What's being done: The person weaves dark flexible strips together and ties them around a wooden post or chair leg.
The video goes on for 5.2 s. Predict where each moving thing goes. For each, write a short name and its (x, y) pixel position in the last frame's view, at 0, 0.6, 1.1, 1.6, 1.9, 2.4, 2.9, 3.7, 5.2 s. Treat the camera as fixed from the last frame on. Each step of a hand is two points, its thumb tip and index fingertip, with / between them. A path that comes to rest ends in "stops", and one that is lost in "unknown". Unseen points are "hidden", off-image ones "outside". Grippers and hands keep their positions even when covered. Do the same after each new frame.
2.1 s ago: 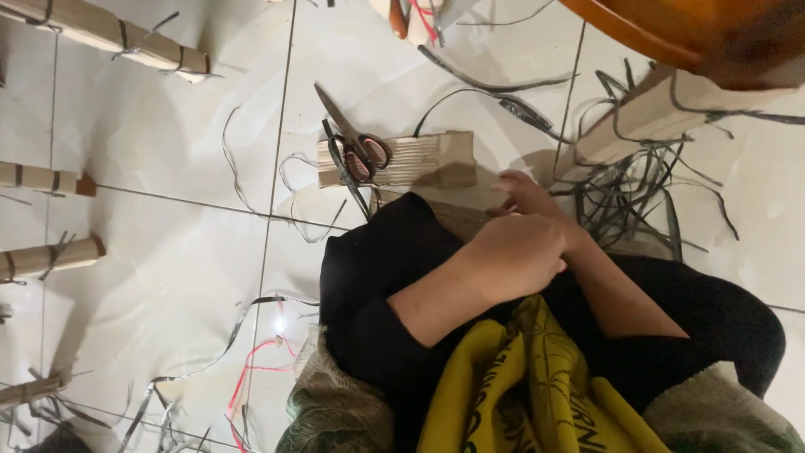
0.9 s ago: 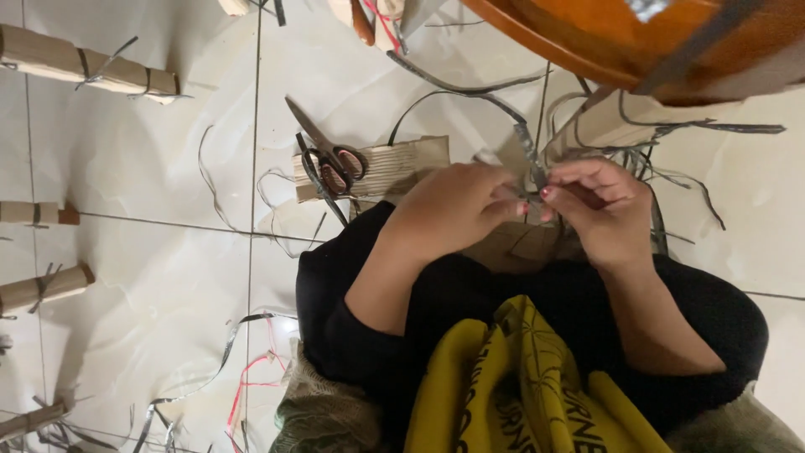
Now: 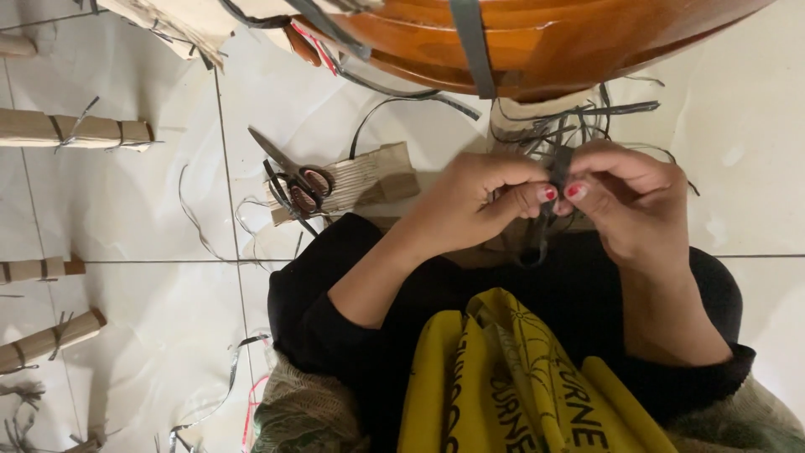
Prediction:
dark plastic strip: (555, 191) (553, 195) (564, 159) (561, 157) (560, 162) (563, 164) (565, 171) (559, 174) (567, 179)
left hand: (549, 195)/(561, 197) (531, 192)/(559, 202) (552, 180)/(557, 147) (550, 176)/(553, 154) (548, 176)/(552, 151) (548, 177)/(554, 153) (549, 177)/(558, 153) (551, 170)/(559, 159) (523, 209)/(515, 201)
right hand: (568, 190)/(561, 172) (565, 173)/(560, 188) (565, 153)/(568, 158) (558, 163)/(564, 162) (556, 165)/(562, 166) (563, 165)/(570, 154) (572, 161)/(571, 158) (571, 170)/(574, 159) (686, 121)/(689, 131)

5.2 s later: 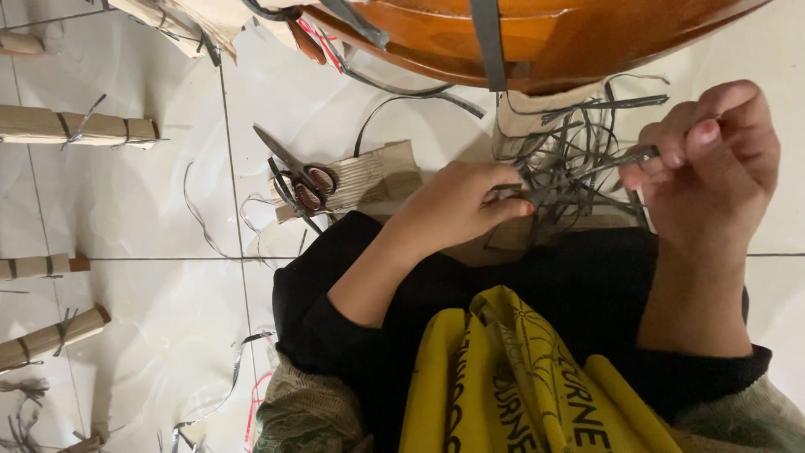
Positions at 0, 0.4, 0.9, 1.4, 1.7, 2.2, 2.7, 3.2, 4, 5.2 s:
dark plastic strip: (572, 180) (550, 197) (426, 334) (521, 218) (531, 197) (540, 166) (546, 170) (539, 189) (551, 194) (528, 179)
left hand: (529, 209)/(520, 201) (508, 215)/(538, 221) (468, 335)/(455, 353) (525, 207)/(538, 220) (526, 202)/(536, 215) (516, 193)/(520, 179) (531, 194)/(537, 167) (543, 209)/(546, 178) (539, 200)/(557, 184) (542, 186)/(543, 184)
right hand: (694, 121)/(697, 132) (569, 213)/(563, 232) (604, 116)/(588, 123) (596, 155)/(592, 131) (541, 206)/(523, 191) (579, 163)/(585, 147) (561, 197)/(553, 201) (550, 223)/(536, 231) (556, 219)/(554, 241) (543, 213)/(532, 213)

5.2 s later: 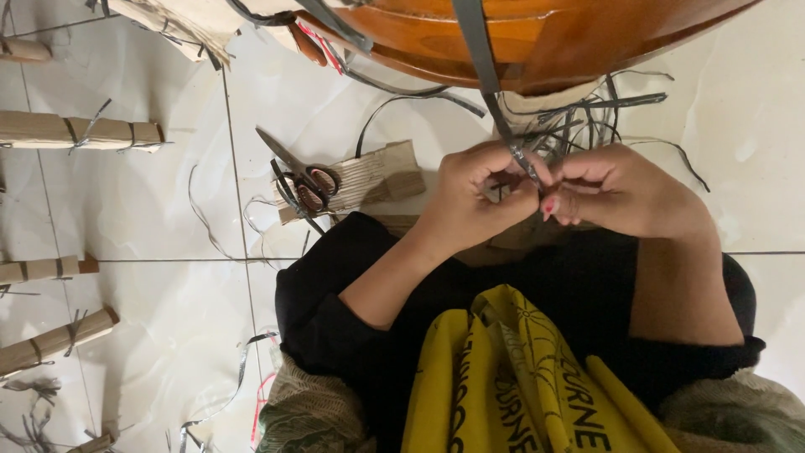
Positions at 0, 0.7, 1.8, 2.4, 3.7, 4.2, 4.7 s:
dark plastic strip: (535, 176) (542, 162) (551, 158) (553, 169) (560, 171) stops
left hand: (548, 183)/(550, 181) (539, 185)/(528, 187) (544, 178)/(543, 156) (542, 173)/(547, 163) (543, 180)/(550, 176) (554, 193)/(553, 169) (546, 180)/(554, 171)
right hand: (550, 210)/(539, 210) (545, 185)/(548, 173) (549, 191)/(549, 190) (547, 203)/(532, 197) (571, 174)/(559, 175) (567, 167)/(564, 169) (567, 163)/(565, 157)

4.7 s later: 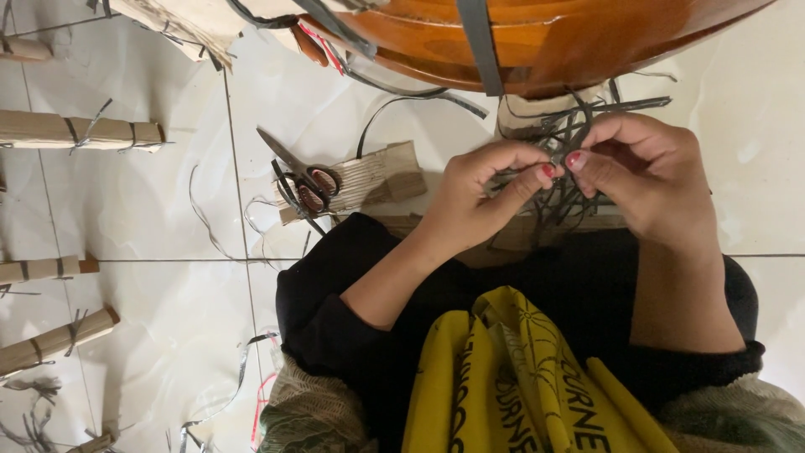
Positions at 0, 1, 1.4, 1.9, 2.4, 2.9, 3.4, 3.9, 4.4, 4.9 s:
dark plastic strip: (563, 164) (573, 182) (584, 190) (560, 203) (555, 202) (549, 202) (562, 190) (554, 215) (520, 185) hidden
left hand: (549, 178)/(557, 169) (538, 166)/(553, 176) (547, 193)/(550, 200) (499, 216)/(473, 224) (455, 210)/(447, 212) (545, 218)/(523, 238) (545, 190)/(548, 203) (538, 236)/(551, 210) (501, 216)/(486, 216) (498, 228)/(491, 223)
right hand: (570, 162)/(568, 155) (631, 135)/(618, 159) (616, 140)/(628, 153) (654, 152)/(670, 182) (638, 171)/(666, 203) (533, 237)/(548, 211) (597, 156)/(614, 183) (631, 125)/(658, 98) (590, 174)/(594, 145) (483, 211)/(481, 192)

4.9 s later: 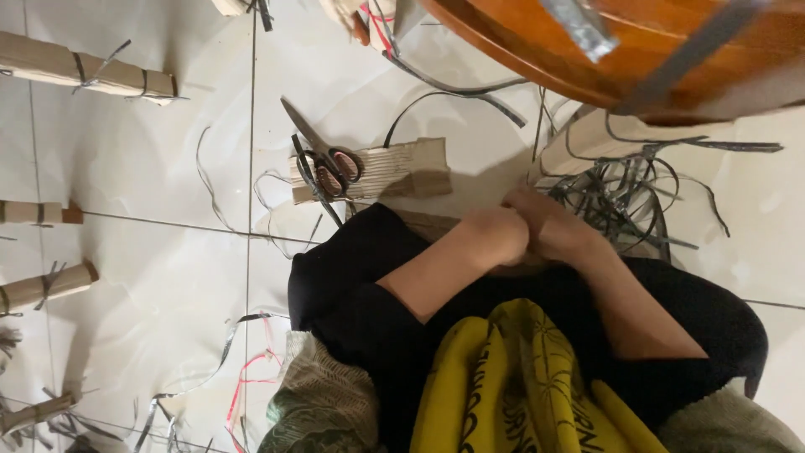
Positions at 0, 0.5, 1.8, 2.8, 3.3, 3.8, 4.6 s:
curved dark plastic strip: (447, 93) (447, 93) (619, 209) (621, 219) stops
left hand: (507, 240)/(499, 234) (558, 187)/(540, 183) (606, 227)/(618, 200) (613, 233)/(626, 216) (613, 233)/(626, 218) (610, 232)/(624, 213) (602, 227)/(621, 214)
right hand: (501, 223)/(500, 203) (499, 176)/(516, 147) (632, 225)/(652, 183) (615, 229)/(636, 220) (631, 219)/(636, 229) (638, 227)/(638, 227) (646, 228)/(626, 217)

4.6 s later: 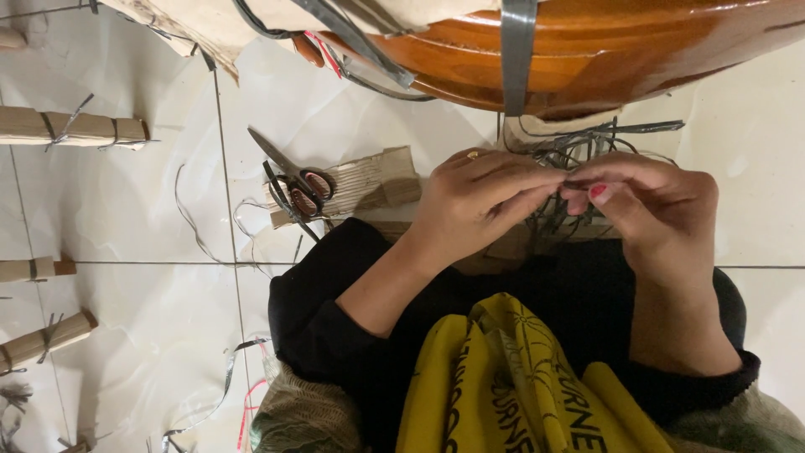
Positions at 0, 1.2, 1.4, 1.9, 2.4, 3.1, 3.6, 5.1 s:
curved dark plastic strip: (574, 184) (571, 186) (570, 189) (569, 192) (567, 192) (563, 195) stops
right hand: (592, 184)/(574, 178) (585, 190)/(581, 175) (585, 194)/(583, 179) (583, 195)/(580, 180) (583, 194)/(578, 180) (575, 200)/(569, 182) (571, 200)/(567, 184) (554, 213)/(576, 192)

